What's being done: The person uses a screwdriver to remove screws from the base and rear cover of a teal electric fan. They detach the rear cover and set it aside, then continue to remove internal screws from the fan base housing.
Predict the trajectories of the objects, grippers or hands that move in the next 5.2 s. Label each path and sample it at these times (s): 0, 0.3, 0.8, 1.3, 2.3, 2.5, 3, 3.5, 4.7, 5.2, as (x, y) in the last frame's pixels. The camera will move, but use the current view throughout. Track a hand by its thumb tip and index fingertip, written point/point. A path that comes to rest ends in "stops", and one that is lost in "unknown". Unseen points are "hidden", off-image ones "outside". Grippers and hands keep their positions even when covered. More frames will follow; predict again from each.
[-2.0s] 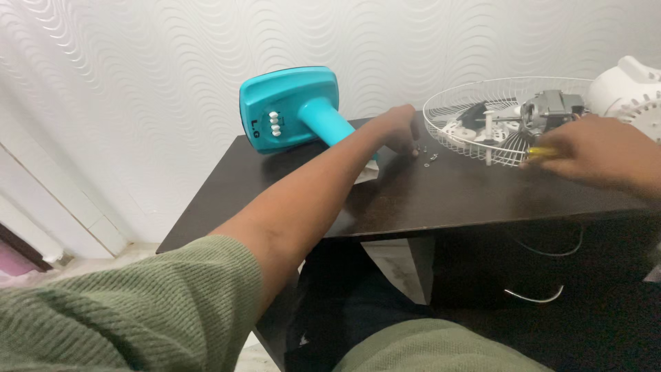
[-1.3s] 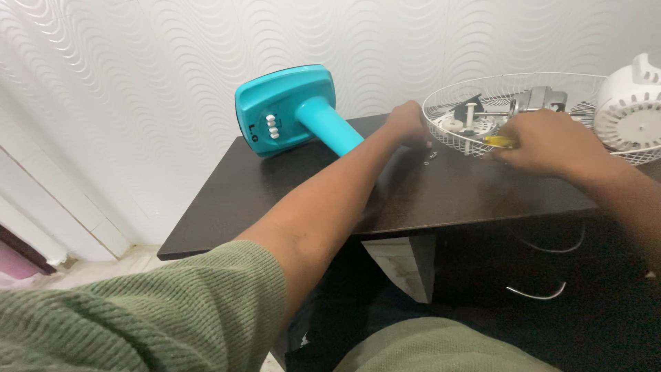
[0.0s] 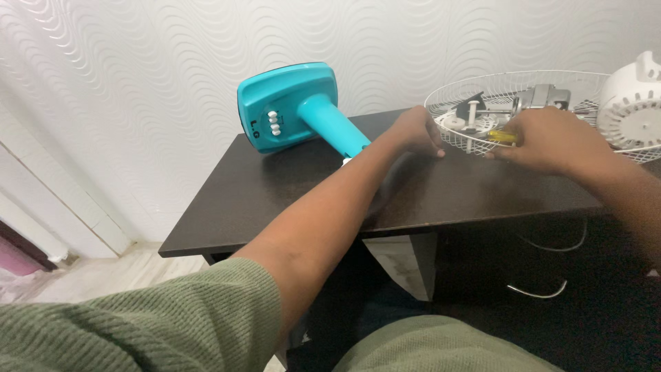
teal fan base with neck: (305, 109) (305, 109) (304, 114) (309, 112) (286, 102) (285, 103) (287, 94) (297, 89) (288, 94) (286, 97)
yellow screwdriver: (501, 135) (501, 131) (421, 118) (407, 136) (396, 132) (395, 134) (394, 134) (392, 144) stops
white plastic pivot bracket: (347, 161) (347, 161) (355, 172) (369, 163) (367, 149) (367, 149) (362, 150) (360, 158) stops
left hand: (439, 154)/(433, 146) (404, 100)/(399, 100) (313, 120)/(317, 146) (363, 127)/(361, 131) (356, 122)/(330, 113) (355, 121)/(331, 113) (357, 121)/(332, 111) (362, 129)/(328, 111) (358, 125)/(343, 119) (359, 125)/(346, 121)
right hand: (496, 157)/(511, 150) (480, 146)/(512, 135) (416, 89)/(404, 121) (388, 134)/(381, 131) (391, 132)/(391, 128) (391, 132)/(391, 128) (392, 130)/(399, 131) (394, 151)/(384, 139) (392, 148)/(390, 138) (392, 150)/(390, 137)

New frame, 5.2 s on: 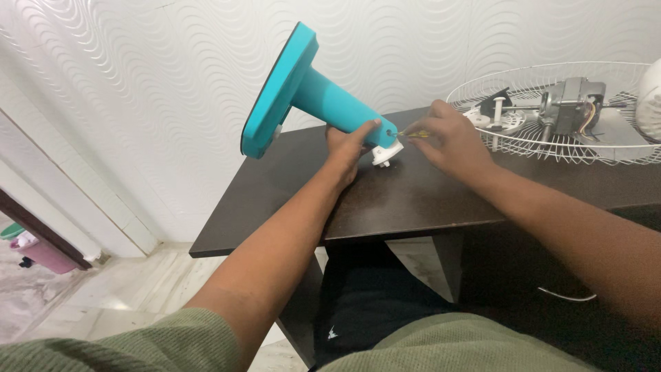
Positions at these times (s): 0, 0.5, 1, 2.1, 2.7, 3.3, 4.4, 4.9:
teal fan base with neck: (303, 93) (303, 93) (303, 89) (303, 99) (305, 101) (307, 107) stops
yellow screwdriver: (415, 134) (416, 131) (420, 128) (403, 109) (398, 101) (393, 99) (394, 105) (393, 104)
left hand: (377, 120)/(364, 116) (376, 121)/(360, 114) (376, 118)/(363, 113) (373, 118)/(359, 116) (374, 121)/(367, 118) (375, 122)/(368, 121) (375, 125)/(373, 124) (376, 125)/(373, 126)
right hand: (412, 144)/(410, 131) (410, 140)/(412, 127) (407, 125)/(416, 107) (396, 103)/(392, 90) (396, 92)/(394, 58) (392, 80)/(391, 67) (387, 91)/(386, 80) (388, 87)/(393, 76)

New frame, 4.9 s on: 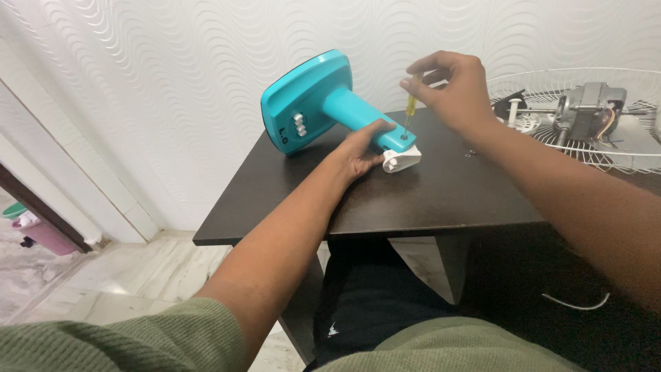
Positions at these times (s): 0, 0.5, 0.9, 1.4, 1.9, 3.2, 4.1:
right hand: (407, 85)/(413, 75) (405, 84)/(415, 75) (405, 85)/(411, 73) (405, 85)/(414, 76) (403, 88)/(414, 73) (407, 78)/(405, 67) (414, 77)/(413, 59)

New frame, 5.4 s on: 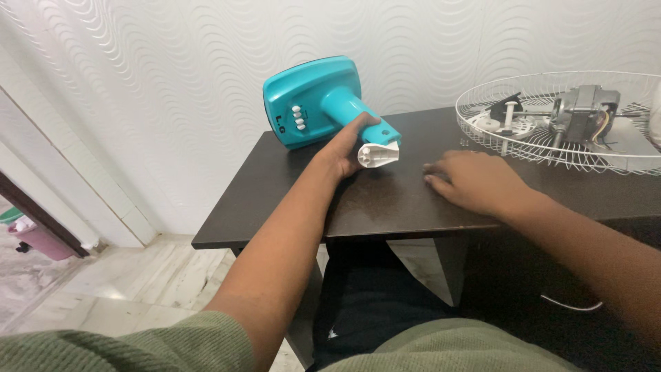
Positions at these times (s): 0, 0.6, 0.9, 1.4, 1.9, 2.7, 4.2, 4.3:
teal fan base with neck: (325, 104) (329, 102) (325, 102) (329, 103) (332, 103) (342, 102) (339, 103) (336, 103)
yellow screwdriver: hidden hidden hidden (421, 140) (427, 133) (437, 123) (444, 127) (443, 131)
white plastic pivot bracket: (378, 155) (378, 159) (384, 161) (392, 164) (393, 165) (402, 170) (400, 164) (401, 162)
long metal bolt: (385, 132) (385, 134) (389, 138) (399, 142) (402, 141) (418, 134) hidden hidden
left hand: (376, 120)/(376, 127) (377, 123)/(373, 131) (378, 124)/(376, 129) (386, 126)/(390, 130) (389, 129)/(391, 132) (397, 135)/(393, 135) (393, 129)/(394, 132) (392, 126)/(391, 128)
right hand: (432, 182)/(430, 171) (496, 166)/(494, 148) (442, 139)/(431, 133) (397, 150)/(399, 134) (397, 150)/(401, 139) (417, 124)/(419, 122) (423, 124)/(430, 125) (417, 126)/(426, 118)

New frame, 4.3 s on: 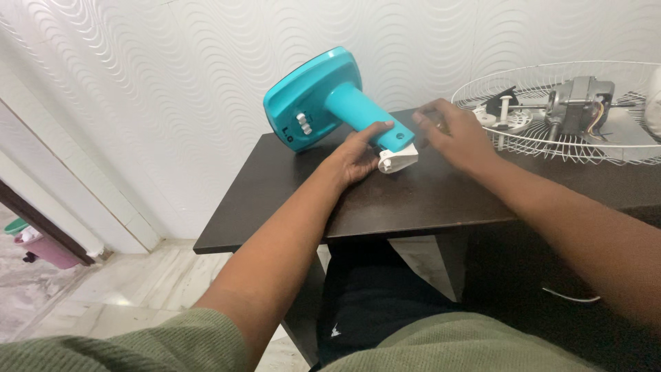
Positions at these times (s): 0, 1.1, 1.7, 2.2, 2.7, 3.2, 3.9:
teal fan base with neck: (332, 102) (307, 108) (304, 111) (302, 109) (307, 111) (325, 111) (310, 106)
yellow screwdriver: (439, 126) (427, 143) hidden hidden hidden hidden hidden
white plastic pivot bracket: (398, 159) (409, 153) (426, 115) (534, 118) (522, 134) stops
left hand: (388, 124)/(388, 126) (376, 112)/(362, 112) (370, 108)/(362, 111) (368, 108)/(358, 111) (369, 105)/(364, 112) (375, 108)/(356, 127) (287, 118)/(264, 117)
right hand: (412, 123)/(422, 114) (409, 147)/(414, 111) (429, 110)/(421, 78) (524, 109)/(533, 93) (455, 106)/(459, 94) (391, 136)/(395, 108) (382, 160)/(380, 133)

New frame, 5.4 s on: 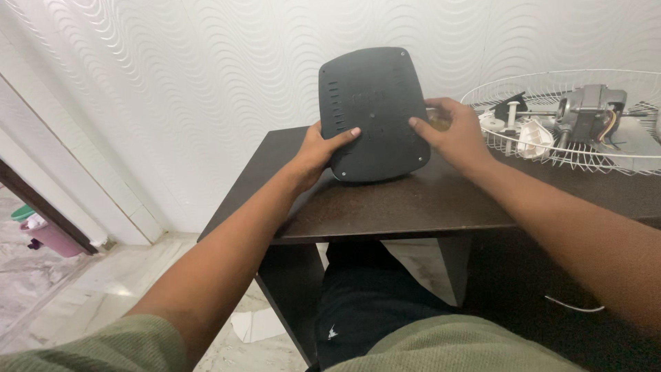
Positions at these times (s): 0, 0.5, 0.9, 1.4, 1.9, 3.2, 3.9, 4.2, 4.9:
teal fan base with neck: (373, 115) (353, 108) (365, 100) (368, 99) stops
yellow screwdriver: (438, 122) (438, 132) (413, 158) (400, 143) (404, 147) (400, 156) (390, 154) stops
left hand: (356, 132)/(342, 121) (357, 122)/(335, 111) (371, 118)/(369, 117) (376, 124)/(370, 120) (378, 125)/(375, 122) (376, 126)/(369, 123) (375, 125)/(371, 127) (373, 126)/(366, 122) (374, 126)/(367, 121)
right hand: (418, 123)/(425, 102) (439, 102)/(437, 101) (412, 125)/(411, 140) (408, 143)/(399, 138) (410, 149)/(408, 146) (401, 161)/(398, 151) (396, 157)/(404, 154) (397, 162)/(395, 155) (395, 158)/(401, 155)

